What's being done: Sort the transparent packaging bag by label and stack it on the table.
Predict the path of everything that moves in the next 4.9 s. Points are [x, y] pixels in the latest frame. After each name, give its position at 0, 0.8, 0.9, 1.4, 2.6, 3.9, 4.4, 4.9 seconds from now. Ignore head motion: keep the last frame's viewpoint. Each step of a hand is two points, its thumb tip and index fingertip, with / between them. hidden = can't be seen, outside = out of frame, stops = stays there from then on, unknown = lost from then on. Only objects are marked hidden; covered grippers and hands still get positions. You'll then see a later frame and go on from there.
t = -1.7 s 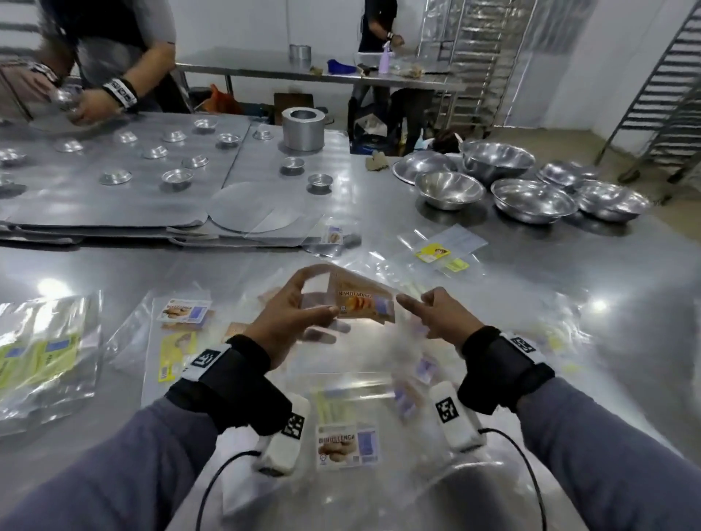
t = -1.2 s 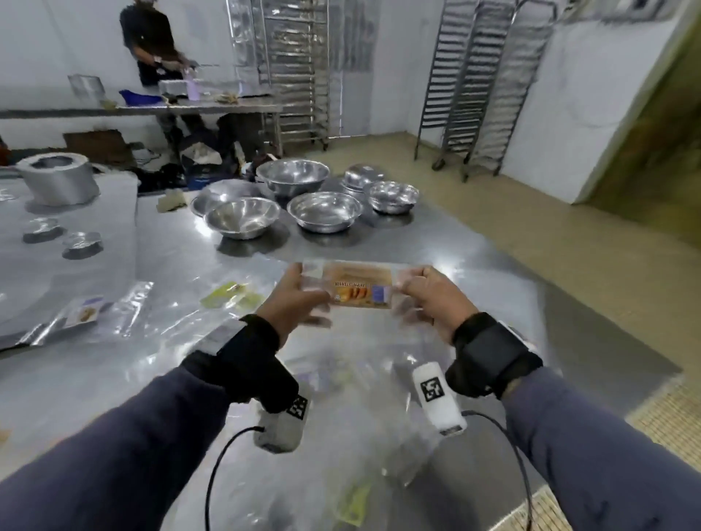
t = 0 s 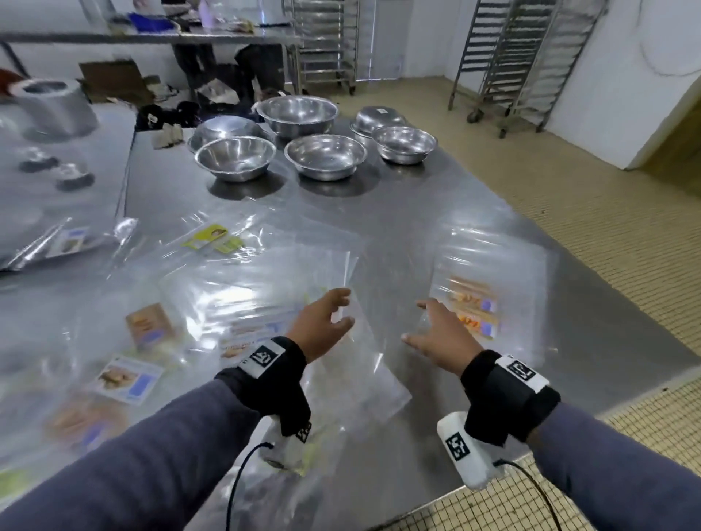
clear bag with orange label: [150, 326] [150, 326] [150, 326] outside outside outside outside outside
left hand: [357, 316]/[354, 289] outside outside outside outside outside outside outside
right hand: [408, 334]/[421, 303] [44, 393]/[78, 343] [10, 397]/[46, 348] outside outside outside outside outside

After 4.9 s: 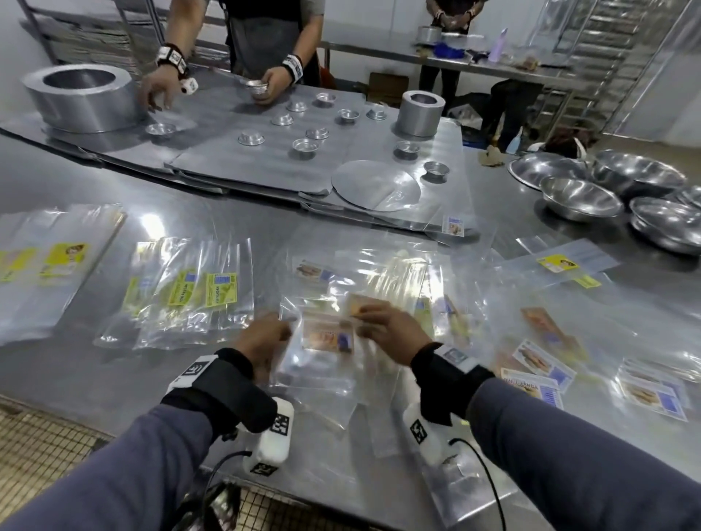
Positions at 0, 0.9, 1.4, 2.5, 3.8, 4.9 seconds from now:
clear bag with orange label: [326, 337] [441, 281] [454, 292] [482, 328] [461, 345] [481, 342]
clear bag with orange label: [367, 309] [437, 262] [449, 275] [480, 312] [463, 330] [480, 331]
clear bag with orange label: [542, 324] [542, 324] hidden [548, 325] [542, 386] [517, 329]
left hand: [292, 331]/[301, 323] [408, 284]/[407, 251] [429, 298]/[423, 265] [456, 333]/[455, 304] [426, 339]/[436, 313] [452, 313]/[458, 317]
right hand: [357, 329]/[350, 315] [472, 346]/[478, 323] [511, 325]/[510, 304] [571, 358]/[545, 345] [583, 362]/[605, 359] [514, 355]/[493, 339]

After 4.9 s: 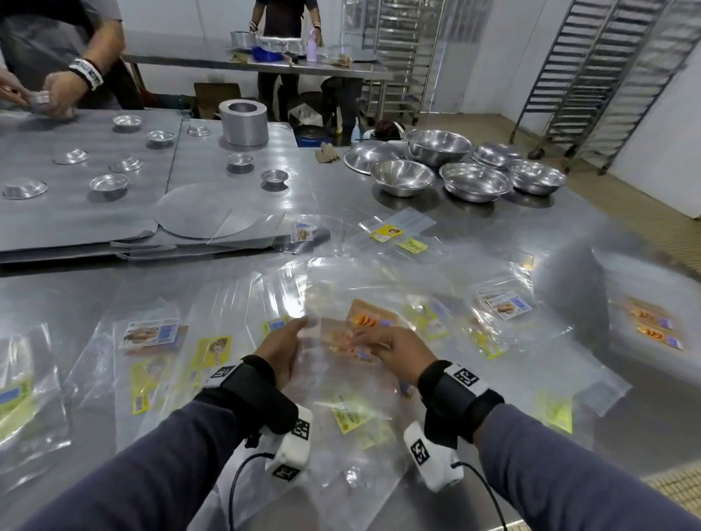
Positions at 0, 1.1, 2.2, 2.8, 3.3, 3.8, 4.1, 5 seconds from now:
clear bag with orange label: [345, 342] [635, 220] [647, 320] stops
clear bag with orange label: [342, 332] [639, 213] [648, 318] [648, 318] [648, 318] [648, 318] [648, 318] hidden
clear bag with orange label: [371, 317] [638, 217] [647, 320] stops
clear bag with white label: [507, 305] [507, 305] [507, 305] [492, 303] [477, 298] [486, 281] [501, 263] [503, 266]
clear bag with orange label: hidden hidden hidden hidden hidden [500, 287] [512, 278] [526, 265]
left hand: [310, 325]/[319, 325] [608, 229]/[614, 199] [523, 300]/[520, 286] [486, 299]/[484, 296] [470, 284]/[462, 283] [475, 253]/[477, 260] [490, 257]/[487, 250] [510, 270]/[487, 226]
right hand: [373, 344]/[352, 337] [676, 233]/[688, 218] [572, 308]/[574, 299] [504, 302]/[521, 297] [513, 291]/[524, 292] [510, 285]/[509, 289] [527, 266]/[525, 260] [539, 272]/[544, 264]

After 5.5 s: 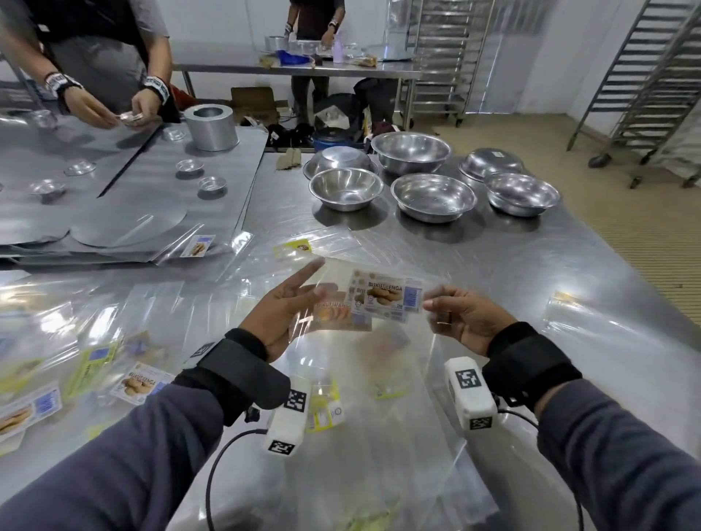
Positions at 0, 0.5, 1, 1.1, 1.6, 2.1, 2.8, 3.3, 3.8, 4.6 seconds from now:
clear bag with white label: [384, 296] [419, 267] [488, 234] [488, 266] [482, 289] stops
clear bag with orange label: [342, 312] [346, 311] [378, 291] [380, 297] [454, 298] [659, 371] [603, 401] [603, 401] [603, 401] hidden
clear bag with orange label: hidden [398, 361] [398, 361] [398, 361] [398, 361] hidden hidden [383, 361] [462, 345] [603, 383]
left hand: [325, 292]/[327, 262] [323, 299]/[323, 273] [358, 280]/[353, 251] [356, 283]/[353, 254] [428, 282]/[423, 244] [597, 329]/[588, 282] [483, 333]/[477, 314] [355, 371]/[353, 334] [396, 373]/[389, 326] [413, 359]/[397, 317]
right hand: [425, 307]/[429, 299] [445, 280]/[436, 263] [511, 250]/[520, 241] [509, 270]/[516, 267] [515, 277]/[494, 316] outside [572, 331]/[579, 318] [404, 367]/[432, 347] [495, 344]/[491, 306] [605, 390]/[636, 362]

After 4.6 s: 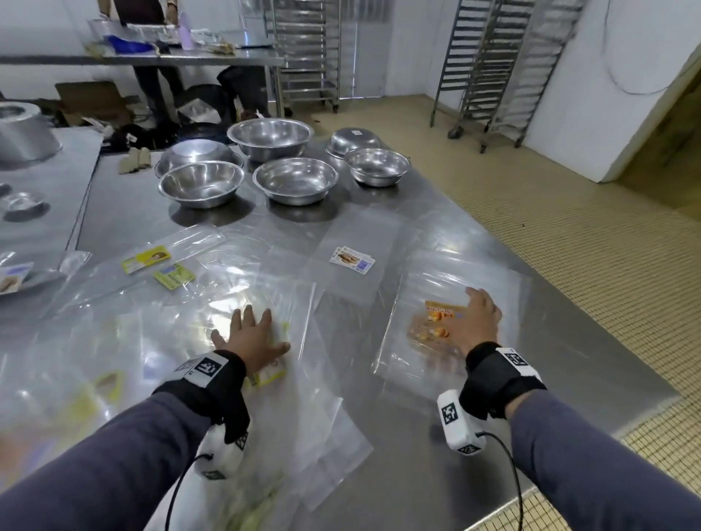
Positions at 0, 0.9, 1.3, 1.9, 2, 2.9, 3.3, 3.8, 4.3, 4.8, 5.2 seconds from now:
clear bag with white label: hidden outside outside outside outside outside outside outside outside outside [170, 275]
clear bag with white label: hidden hidden outside outside outside outside outside outside outside outside [171, 288]
left hand: [288, 341]/[268, 304] outside outside outside outside outside outside outside outside outside [107, 321]/[110, 300]
right hand: [449, 318]/[467, 289] [80, 441]/[91, 395] outside [2, 481]/[42, 411] [6, 480]/[36, 409] outside [3, 428]/outside [9, 424]/outside outside [48, 397]/[39, 376] [210, 290]/[213, 267]

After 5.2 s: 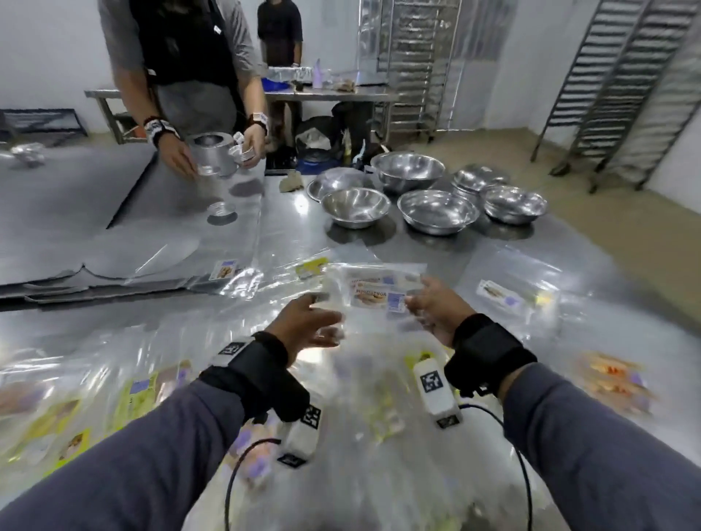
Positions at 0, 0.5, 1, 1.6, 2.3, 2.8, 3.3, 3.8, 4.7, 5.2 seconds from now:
clear bag with white label: [376, 287] [528, 196] [513, 294] [508, 297] stops
clear bag with white label: [378, 298] [528, 219] [513, 297] [508, 299] stops
clear bag with orange label: [8, 399] [8, 399] [8, 399] [8, 399] [8, 399] outside [168, 388] [384, 394] [603, 380] [605, 400]
left hand: [340, 318]/[331, 300] [478, 238]/[469, 215] [481, 293]/[465, 283] [414, 339]/[405, 309] [63, 425]/[45, 394] [34, 404]/[31, 391] [197, 390]/[210, 365] [340, 390]/[316, 345] [364, 398]/[326, 348] [295, 426]/[267, 387]
right hand: [406, 305]/[403, 285] [554, 232]/[565, 210] [529, 305]/[552, 295] [442, 342]/[454, 318] [194, 414]/[208, 369] [191, 421]/[197, 394] [219, 346]/[217, 375] [434, 376]/[422, 357] [616, 383]/[634, 376] [365, 394]/[362, 368]

